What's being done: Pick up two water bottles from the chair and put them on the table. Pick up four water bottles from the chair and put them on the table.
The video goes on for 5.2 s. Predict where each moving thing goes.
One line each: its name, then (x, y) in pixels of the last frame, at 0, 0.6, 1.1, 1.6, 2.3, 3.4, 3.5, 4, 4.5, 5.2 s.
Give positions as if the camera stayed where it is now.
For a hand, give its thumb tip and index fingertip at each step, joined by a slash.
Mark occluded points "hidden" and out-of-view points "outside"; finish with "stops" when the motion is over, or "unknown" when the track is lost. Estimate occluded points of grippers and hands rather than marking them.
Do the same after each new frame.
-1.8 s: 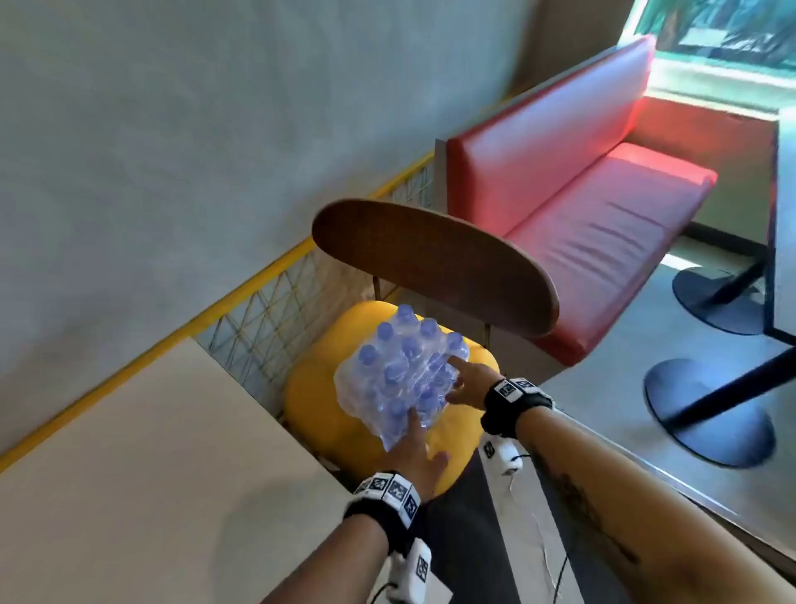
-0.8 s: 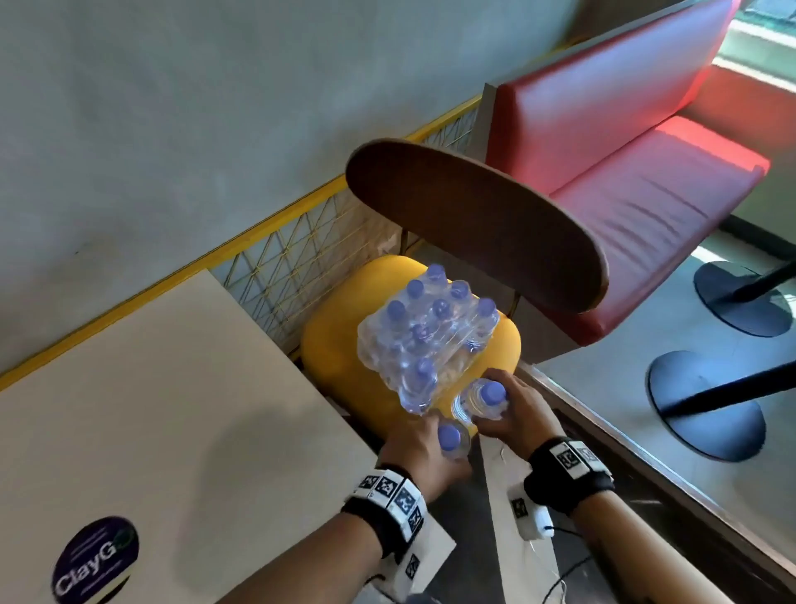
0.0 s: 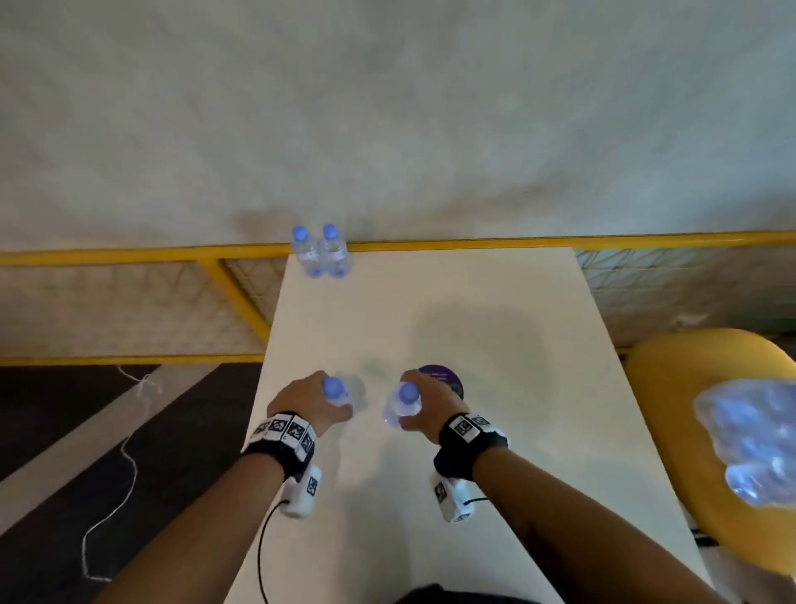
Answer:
small blue-capped water bottle: (337, 395) (329, 376) stops
small blue-capped water bottle: (403, 403) (357, 376) stops
small blue-capped water bottle: hidden hidden hidden hidden outside outside outside (648, 459) (347, 433) (316, 408)
small blue-capped water bottle: hidden hidden hidden hidden outside outside outside (740, 497) (414, 429) (351, 406)
left hand: (357, 411)/(337, 393) (339, 393)/(326, 378) (349, 414)/(309, 395) (760, 570)/(727, 542) outside/(765, 478) outside outside (661, 490)/(647, 460) (367, 457)/(349, 423) (323, 424)/(321, 419)
right hand: (398, 425)/(404, 393) (350, 393)/(358, 371) (428, 421)/(438, 401) outside outside outside outside (718, 517)/(717, 477) (408, 456)/(412, 421) (346, 429)/(364, 407)

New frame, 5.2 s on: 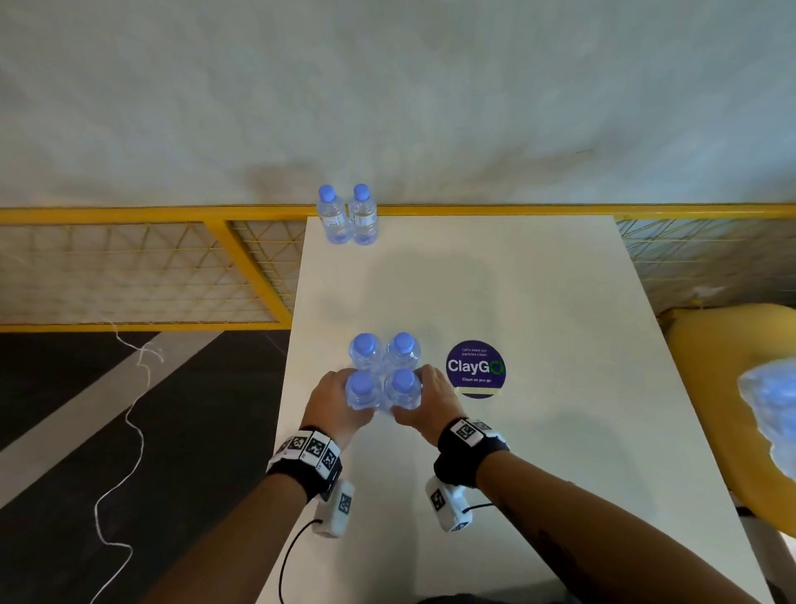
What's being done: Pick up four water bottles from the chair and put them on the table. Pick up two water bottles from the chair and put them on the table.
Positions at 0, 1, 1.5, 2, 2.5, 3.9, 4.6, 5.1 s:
small blue-capped water bottle: hidden hidden hidden outside outside (442, 354) (440, 356) (448, 357)
small blue-capped water bottle: hidden hidden hidden outside outside (448, 395) (445, 393) (455, 394)
left hand: (369, 406)/(367, 401) (488, 462)/(473, 456) outside outside outside (438, 373)/(439, 341) (419, 365)/(436, 345) (683, 427)/(668, 410)
right hand: (395, 411)/(411, 387) (546, 456)/(557, 446) outside outside outside (442, 420)/(448, 377) (435, 419)/(454, 373) (630, 460)/(636, 446)

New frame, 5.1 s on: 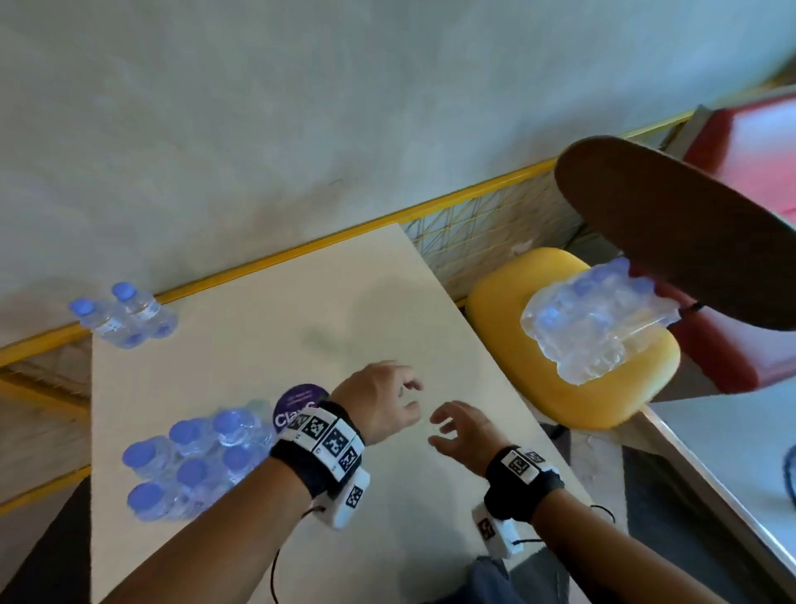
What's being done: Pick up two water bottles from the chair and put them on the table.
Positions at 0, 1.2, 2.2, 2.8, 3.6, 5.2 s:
small blue-capped water bottle: hidden (546, 309) (405, 376) (297, 404) (296, 411) hidden
small blue-capped water bottle: hidden (620, 300) (509, 429) (305, 451) (295, 448) hidden
left hand: (420, 405)/(419, 392) (595, 303)/(578, 303) (435, 384)/(416, 356) (289, 420)/(267, 404) (265, 437)/(263, 416) (605, 331)/(590, 347)
right hand: (430, 442)/(433, 426) (610, 302)/(623, 304) (508, 447)/(510, 422) (292, 481)/(289, 436) (281, 474)/(286, 420) unknown

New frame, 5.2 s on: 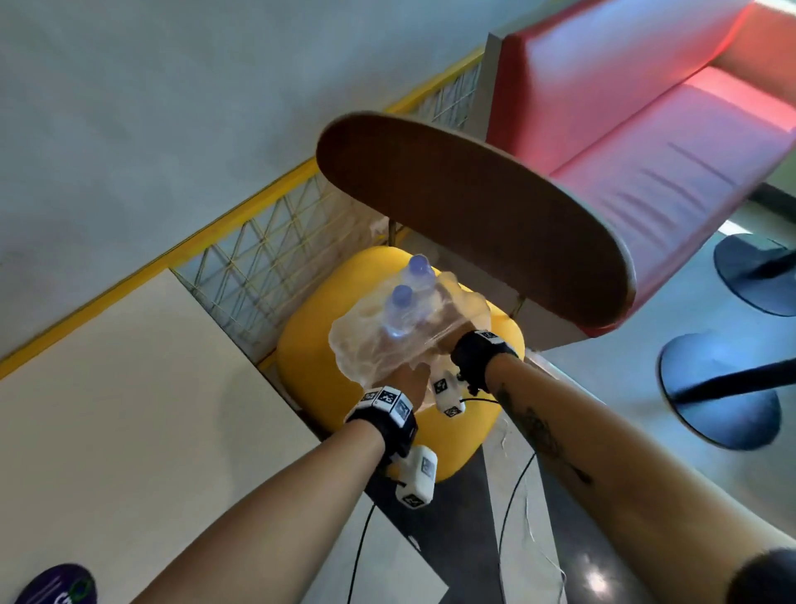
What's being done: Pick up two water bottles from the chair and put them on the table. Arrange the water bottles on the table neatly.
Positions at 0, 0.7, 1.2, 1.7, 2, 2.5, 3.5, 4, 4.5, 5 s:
small blue-capped water bottle: (399, 311) (416, 332) (360, 418) outside outside outside outside stops
small blue-capped water bottle: (419, 279) (427, 279) (425, 330) (453, 487) outside outside outside stops
clear plastic bottle-pack wrap: (404, 331) (403, 329) (424, 339) (438, 322) stops
left hand: (421, 367)/(415, 382) (424, 363)/(416, 348) (384, 454)/(374, 395) outside outside outside outside outside outside outside

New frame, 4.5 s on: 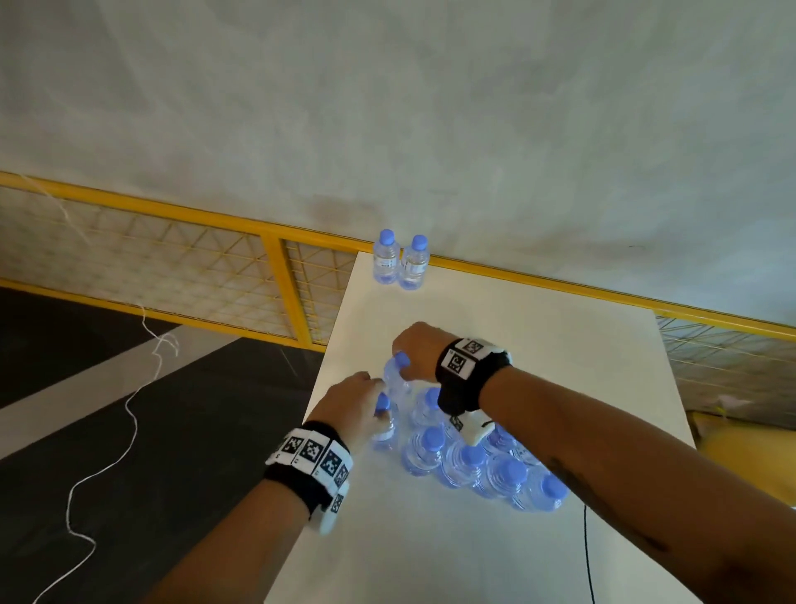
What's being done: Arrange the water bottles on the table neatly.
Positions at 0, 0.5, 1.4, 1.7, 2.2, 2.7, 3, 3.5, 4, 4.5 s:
small blue-capped water bottle: (398, 375) (414, 293) (408, 285) stops
small blue-capped water bottle: (429, 405) (429, 405) (429, 405) (429, 405) (434, 409) (444, 373) (464, 295) (450, 270) (446, 258) (445, 256)
small blue-capped water bottle: (383, 420) (375, 295) (383, 281) (381, 274) stops
small blue-capped water bottle: (425, 450) (425, 450) (425, 450) (425, 450) (421, 450) (428, 434) (447, 364) (454, 304) (441, 292) (439, 290)
left hand: (385, 415)/(378, 405) (376, 282)/(371, 280) (386, 264)/(382, 261) (417, 300)/(414, 287) (437, 412)/(442, 398) (447, 361)/(437, 357) (468, 282)/(459, 279) (449, 257)/(448, 256) (445, 252)/(447, 258) (441, 253)/(447, 254)
right hand: (405, 373)/(406, 364) (417, 288)/(421, 283) (409, 275)/(416, 264) (411, 329)/(419, 316) (447, 456)/(432, 424) (442, 428)/(441, 422) (458, 352)/(461, 345) (462, 289)/(464, 287) (451, 271)/(452, 274) (449, 273)/(450, 272)

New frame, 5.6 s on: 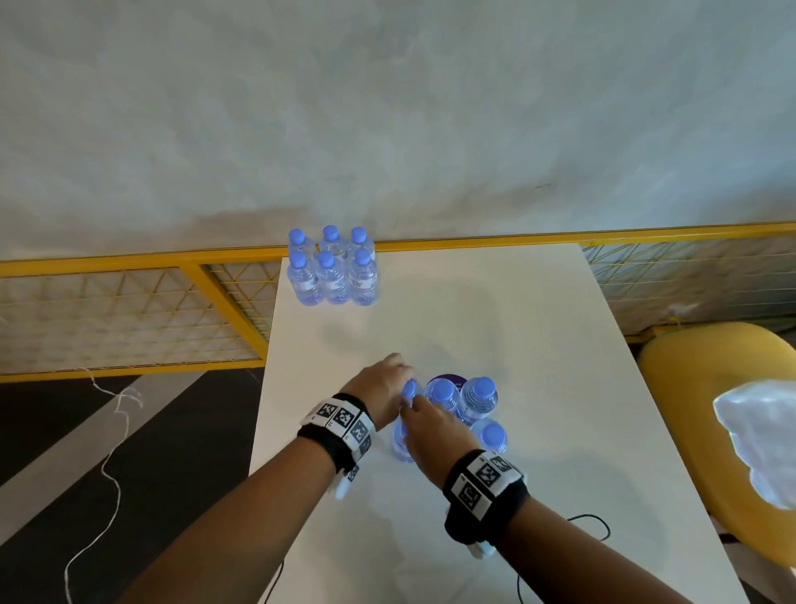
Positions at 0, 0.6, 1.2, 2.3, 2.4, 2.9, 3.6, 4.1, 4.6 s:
small blue-capped water bottle: (410, 396) (405, 264) (391, 248) (391, 242) (391, 242) (391, 242) hidden hidden hidden
small blue-capped water bottle: (404, 438) (404, 317) (392, 279) stops
small blue-capped water bottle: (442, 397) (442, 397) (442, 397) (442, 397) (442, 397) (444, 395) (432, 254) (416, 250) (415, 248)
small blue-capped water bottle: (450, 435) (450, 435) (450, 435) (450, 435) (450, 435) (440, 441) (427, 311) (418, 284) (418, 280)
left hand: (402, 398)/(408, 387) (404, 252)/(402, 243) (381, 239)/(386, 242) (430, 355)/(429, 345) (448, 380)/(442, 369) (443, 397)/(436, 386) (432, 241)/(428, 236) (406, 243)/(413, 247) (410, 247)/(417, 236)
right hand: (423, 447)/(413, 426) (404, 302)/(410, 301) (396, 260)/(398, 257) (440, 375)/(429, 364) (451, 410)/(430, 392) (472, 481)/(461, 457) (431, 295)/(434, 292) (422, 263)/(419, 259) (419, 271)/(422, 255)

